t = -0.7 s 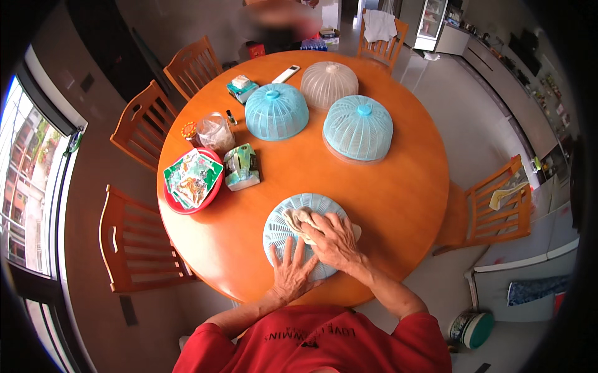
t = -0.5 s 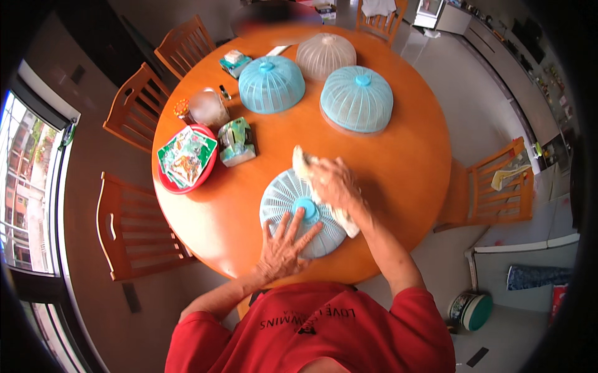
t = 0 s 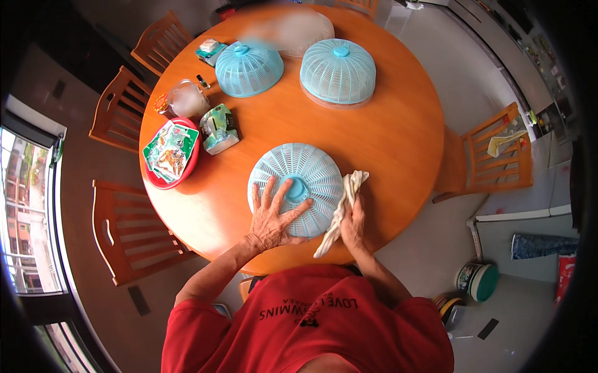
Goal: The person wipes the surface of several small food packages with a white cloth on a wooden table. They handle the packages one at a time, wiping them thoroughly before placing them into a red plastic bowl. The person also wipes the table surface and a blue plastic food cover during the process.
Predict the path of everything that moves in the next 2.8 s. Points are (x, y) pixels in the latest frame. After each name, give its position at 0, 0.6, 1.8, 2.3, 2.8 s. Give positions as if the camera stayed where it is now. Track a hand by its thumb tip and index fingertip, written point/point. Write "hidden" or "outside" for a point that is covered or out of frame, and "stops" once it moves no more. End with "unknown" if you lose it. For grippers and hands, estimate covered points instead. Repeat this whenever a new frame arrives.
white cloth: (344, 207) (316, 168) (336, 160) (343, 198) (312, 177)
left hand: (304, 239)/(310, 204) (298, 245)/(309, 206) (315, 238)/(317, 197) (306, 213)/(292, 172) (304, 205)/(280, 163)
right hand: (344, 201)/(348, 188) (307, 147)/(308, 142) (328, 142)/(325, 147) (340, 206)/(348, 185) (314, 180)/(311, 160)

